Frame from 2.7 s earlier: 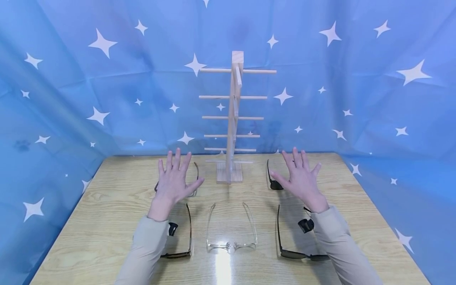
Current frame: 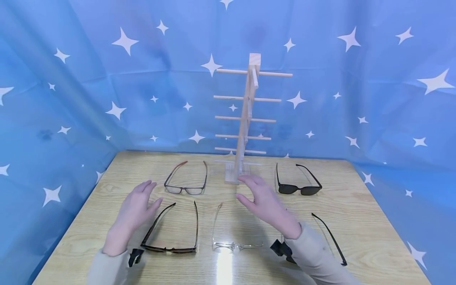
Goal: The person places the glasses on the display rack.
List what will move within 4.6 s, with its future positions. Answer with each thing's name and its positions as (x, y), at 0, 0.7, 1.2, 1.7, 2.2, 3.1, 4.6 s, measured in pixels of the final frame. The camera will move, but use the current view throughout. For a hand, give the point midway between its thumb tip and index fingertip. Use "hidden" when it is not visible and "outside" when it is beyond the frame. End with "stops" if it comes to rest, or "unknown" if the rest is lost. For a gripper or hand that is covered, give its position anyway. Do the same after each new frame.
brown tortoiseshell sunglasses: (169, 250) (169, 250) (169, 250) (169, 250) (167, 250) (167, 244) (216, 219)
left hand: (163, 191) (158, 214) (158, 224) (159, 227) (156, 229) (153, 222) (200, 199)
right hand: (242, 187) (214, 211) (204, 223) (200, 226) (199, 224) (199, 219) (248, 199)

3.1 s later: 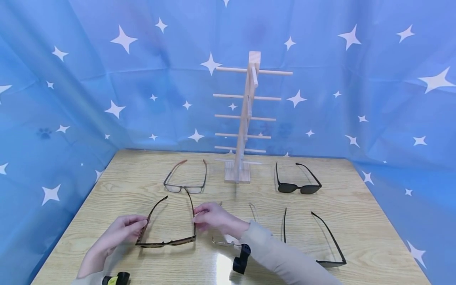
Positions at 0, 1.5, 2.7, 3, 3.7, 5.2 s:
brown tortoiseshell sunglasses: (166, 243) (216, 218) (236, 201) (237, 194) (239, 182) (237, 178)
left hand: (152, 221) (199, 198) (220, 183) (221, 177) (222, 167) (222, 165)
right hand: (198, 218) (247, 198) (265, 184) (265, 179) (265, 170) (263, 169)

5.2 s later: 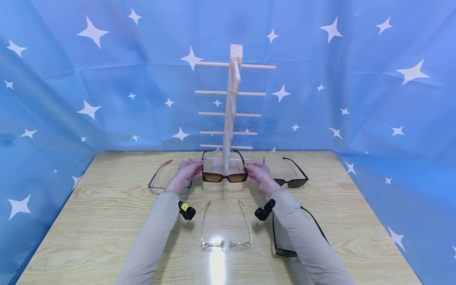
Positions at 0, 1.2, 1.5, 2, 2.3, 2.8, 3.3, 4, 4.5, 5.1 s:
gray-framed eyeglasses with reddish temples: (161, 189) (161, 189) (161, 189) (161, 189) (161, 189) (161, 189) (161, 189) (163, 192) (156, 199) (147, 203)
left hand: (208, 164) (193, 162) (179, 164) (159, 170) (152, 173) (148, 177) (153, 178) (155, 178) (149, 183) (142, 188)
right hand: (250, 165) (258, 164) (256, 167) (240, 177) (228, 184) (204, 193) (193, 186) (194, 182) (189, 184) (184, 185)

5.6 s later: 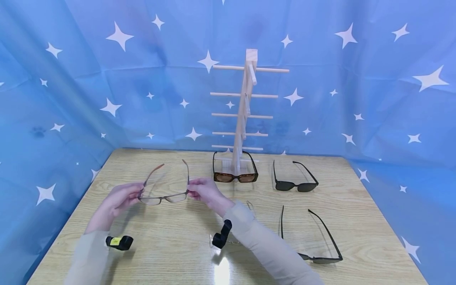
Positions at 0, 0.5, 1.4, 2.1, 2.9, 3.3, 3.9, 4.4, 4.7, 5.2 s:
gray-framed eyeglasses with reddish temples: (162, 198) (164, 204) (196, 207) (225, 204) (236, 196) (238, 184) (238, 168) stops
left hand: (148, 187) (148, 191) (175, 195) (200, 191) (215, 183) (218, 171) (221, 158) stops
right hand: (192, 185) (195, 189) (227, 188) (255, 187) (267, 181) (267, 171) (265, 159) stops

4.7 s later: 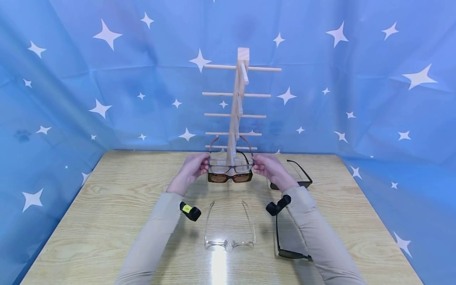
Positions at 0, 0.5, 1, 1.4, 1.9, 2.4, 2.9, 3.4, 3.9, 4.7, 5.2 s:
thin metal-framed clear eyeglasses: (229, 242) (229, 242) (229, 242) (229, 242) (229, 242) (229, 242) (229, 242) (230, 243) (229, 243) (231, 236) (233, 227)
left hand: (216, 157) (216, 157) (207, 167) (204, 179) (202, 195) (207, 213) (211, 221) (213, 224) (212, 224) (212, 216) (212, 206)
right hand: (258, 158) (258, 159) (261, 168) (262, 183) (261, 200) (259, 209) (258, 214) (256, 222) (253, 225) (258, 219) (263, 207)

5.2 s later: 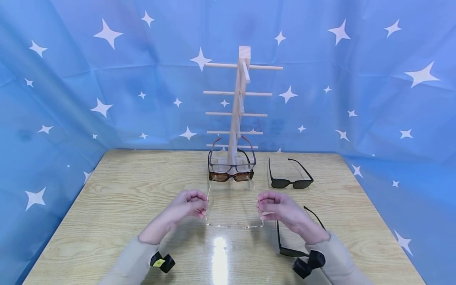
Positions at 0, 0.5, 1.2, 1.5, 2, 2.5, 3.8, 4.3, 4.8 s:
thin metal-framed clear eyeglasses: (234, 226) (238, 213) (236, 182) (235, 169) (233, 157) (233, 153) stops
left hand: (214, 205) (216, 192) (214, 163) (215, 151) (216, 139) (216, 138) (214, 142) (210, 153) (217, 170)
right hand: (264, 206) (269, 190) (267, 163) (265, 151) (263, 139) (262, 138) (265, 141) (273, 152) (282, 168)

